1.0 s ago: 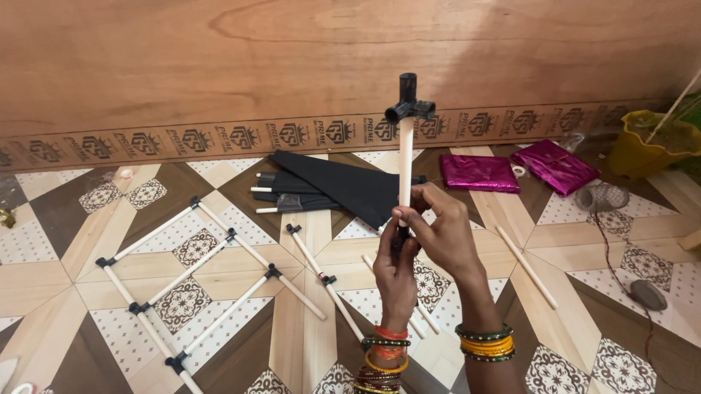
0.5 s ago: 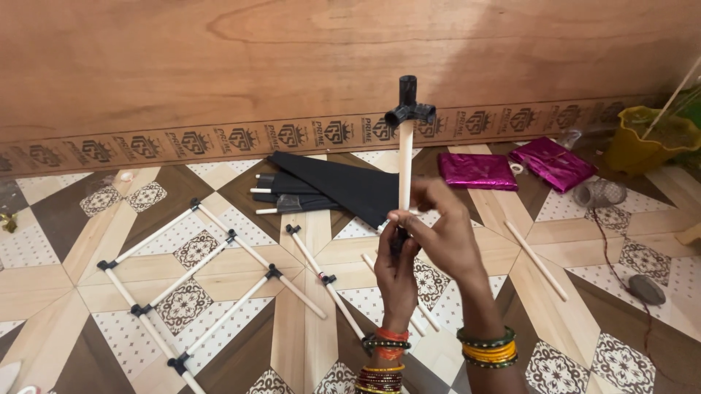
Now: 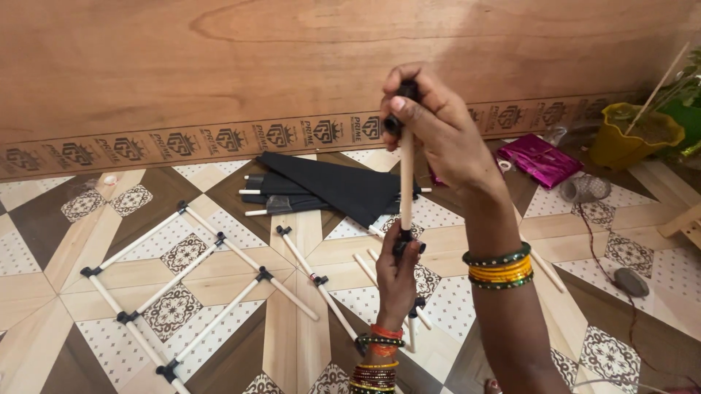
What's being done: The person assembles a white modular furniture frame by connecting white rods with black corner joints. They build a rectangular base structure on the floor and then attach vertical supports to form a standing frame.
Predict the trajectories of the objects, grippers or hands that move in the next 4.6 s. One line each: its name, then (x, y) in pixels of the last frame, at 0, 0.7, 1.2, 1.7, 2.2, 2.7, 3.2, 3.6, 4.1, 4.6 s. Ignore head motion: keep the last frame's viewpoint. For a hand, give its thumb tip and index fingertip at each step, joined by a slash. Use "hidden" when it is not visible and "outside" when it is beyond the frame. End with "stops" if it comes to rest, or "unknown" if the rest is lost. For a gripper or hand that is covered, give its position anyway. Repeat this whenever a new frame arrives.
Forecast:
white rod assembly with black joints: (405, 230) (402, 230) (407, 231) (408, 232) (406, 231) (320, 206) (326, 210) (338, 208) (346, 211) (397, 243)
left hand: (415, 243)/(405, 221) (415, 241)/(402, 219) (418, 243)/(405, 222) (421, 245)/(409, 222) (415, 240)/(414, 225) (305, 199)/(318, 187) (322, 198)/(328, 189) (336, 196)/(341, 187) (353, 199)/(352, 187) (319, 281)/(315, 282)
right hand: (394, 94)/(384, 87) (387, 100)/(384, 98) (392, 101)/(388, 100) (399, 101)/(389, 89) (389, 102)/(385, 112) (382, 265)/(370, 234) (355, 282)/(349, 272) (356, 278)/(352, 268) (360, 287)/(357, 274) (414, 279)/(415, 266)

